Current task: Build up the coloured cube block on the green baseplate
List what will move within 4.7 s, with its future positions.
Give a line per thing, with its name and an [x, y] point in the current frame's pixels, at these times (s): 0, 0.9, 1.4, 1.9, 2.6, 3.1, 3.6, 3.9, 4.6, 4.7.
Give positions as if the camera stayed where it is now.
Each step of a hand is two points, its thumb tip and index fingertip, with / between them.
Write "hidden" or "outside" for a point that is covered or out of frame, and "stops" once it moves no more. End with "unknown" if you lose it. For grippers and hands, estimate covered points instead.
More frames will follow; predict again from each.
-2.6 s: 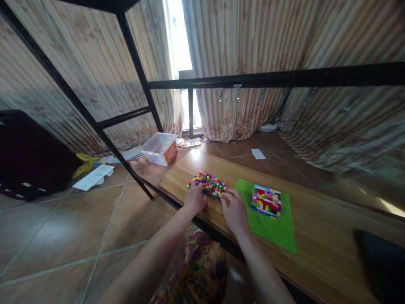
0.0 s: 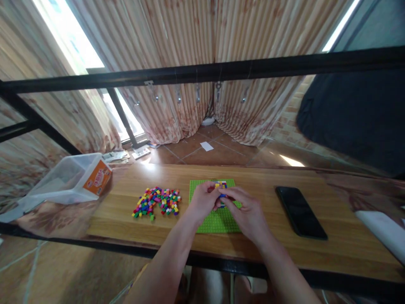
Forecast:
long yellow brick: hidden [198, 189] [200, 191] [200, 190] [202, 193] [201, 190] [216, 192] [229, 190] [223, 199] [223, 199]
left hand: [227, 186]/[225, 193] [202, 191]/[202, 191] [205, 194]/[205, 194] [204, 194]/[204, 193] [207, 196]/[206, 196] [203, 193]/[202, 193] [214, 197]/[221, 194] [208, 192]/[210, 184] [213, 199]/[210, 186] [215, 198]/[211, 186]
right hand: [224, 198]/[217, 193] [221, 198]/[218, 198] [219, 198]/[216, 198] [220, 190]/[225, 183] [215, 192]/[223, 182] [220, 191]/[223, 183] [219, 196]/[213, 194] [237, 192]/[234, 193] [229, 200]/[227, 200] [230, 200]/[228, 201]

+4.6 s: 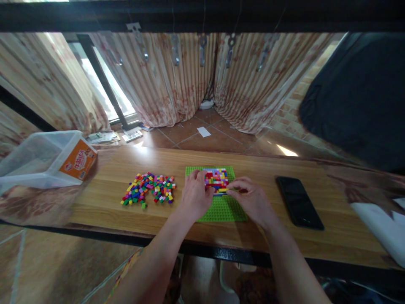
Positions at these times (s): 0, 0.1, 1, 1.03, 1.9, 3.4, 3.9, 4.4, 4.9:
long yellow brick: [223, 190] [223, 190] [225, 190] [225, 190] [231, 196] stops
small pale pink brick: hidden hidden hidden hidden hidden hidden hidden [192, 182] [224, 187]
left hand: [211, 188]/[208, 174] [212, 187]/[208, 174] [218, 188]/[212, 173] [218, 188]/[212, 173] [214, 183]/[211, 172] [165, 194]/[174, 194] [172, 192]/[176, 194] [190, 183]/[193, 186] [223, 189]/[227, 193]
right hand: [228, 190]/[225, 190] [228, 189]/[226, 190] [228, 190]/[227, 192] [228, 190]/[227, 192] [233, 180]/[230, 174] [237, 179]/[233, 178] [234, 180]/[232, 179] [239, 178]/[235, 176] [237, 179]/[232, 177]

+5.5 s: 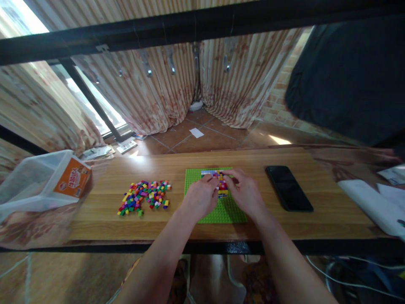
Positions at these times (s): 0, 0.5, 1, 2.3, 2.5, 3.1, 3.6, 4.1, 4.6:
small yellow brick: [166, 203] [166, 203] [166, 203] [166, 203] [166, 203] [166, 203] [166, 203] [167, 200] [190, 185]
left hand: [215, 189]/[219, 190] [218, 188]/[221, 190] [219, 187]/[222, 192] [202, 183]/[206, 184] [202, 184]/[206, 185] [159, 167]/[163, 165] [155, 167]/[158, 163] [158, 169]/[163, 168] [190, 181]/[189, 192]
right hand: [225, 176]/[219, 175] [224, 178]/[218, 176] [224, 178]/[218, 176] [221, 186]/[222, 170] [221, 186]/[222, 170] [219, 178]/[217, 175] [175, 207]/[166, 204] [172, 203]/[163, 198] [191, 189]/[188, 177]

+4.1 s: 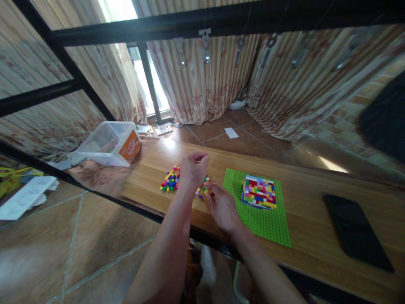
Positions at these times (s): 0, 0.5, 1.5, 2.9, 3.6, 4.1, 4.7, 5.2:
small yellow brick: [205, 190] [237, 184] [252, 185] hidden hidden hidden hidden hidden
left hand: [207, 158]/[210, 158] [238, 180]/[233, 190] [240, 173]/[236, 180] [237, 180]/[233, 189] [241, 189]/[240, 194] [260, 196]/[260, 198] [237, 187]/[238, 193] [248, 198]/[243, 199]
right hand: [209, 194]/[201, 186] [237, 187]/[236, 175] [251, 186]/[248, 180] [263, 202]/[258, 204] [268, 198]/[264, 194] [261, 196]/[253, 190] [259, 199]/[255, 199] [259, 199]/[256, 200]

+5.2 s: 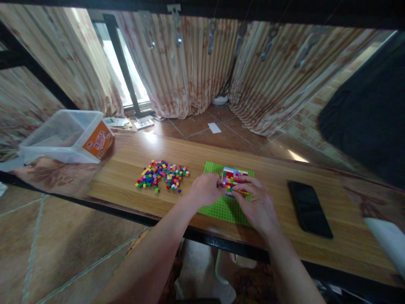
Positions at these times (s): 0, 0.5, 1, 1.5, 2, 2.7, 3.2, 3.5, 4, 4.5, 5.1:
small white brick: hidden hidden hidden hidden hidden [230, 176] [234, 177] [233, 179] [221, 167] [222, 169] [223, 176]
left hand: [225, 189]/[221, 191] [226, 190]/[221, 191] [226, 191]/[220, 191] [188, 171]/[191, 172] [181, 175]/[188, 173] [229, 184]/[228, 179] [236, 184]/[236, 179] [236, 184]/[235, 186] [221, 171]/[221, 173] [221, 173]/[222, 173] [222, 182]/[225, 182]
right hand: [235, 190]/[232, 191] [235, 190]/[230, 192] [232, 192]/[228, 194] [248, 184]/[243, 182] [245, 185]/[239, 183] [232, 180]/[229, 178] [236, 179]/[229, 180] [236, 181]/[229, 183] [231, 187]/[229, 188] stops

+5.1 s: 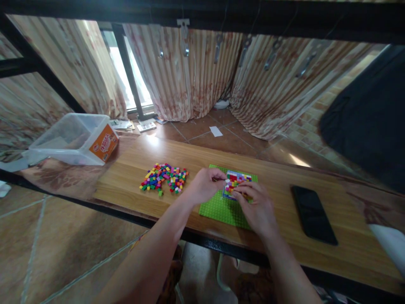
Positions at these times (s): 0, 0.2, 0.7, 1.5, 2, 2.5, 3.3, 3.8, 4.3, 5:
small green brick: hidden hidden [236, 190] [225, 190] [228, 194] hidden hidden hidden hidden hidden
small white brick: [227, 181] [231, 184] [237, 188] hidden hidden hidden [262, 180] [255, 180] hidden hidden
left hand: [226, 186]/[228, 186] [228, 189]/[232, 188] [236, 192]/[239, 188] [220, 193]/[225, 194] [225, 194]/[227, 196] [222, 194]/[225, 193] [230, 186]/[224, 191] [232, 187]/[224, 193] [191, 146]/[189, 156] [228, 203]/[230, 193]
right hand: [235, 191]/[233, 193] [241, 186]/[236, 185] [239, 187]/[234, 190] [252, 182]/[247, 188] [256, 180]/[250, 187] [260, 179]/[254, 184] [267, 178]/[260, 184] [258, 180]/[253, 183] [195, 195]/[192, 202] [243, 178]/[242, 171]

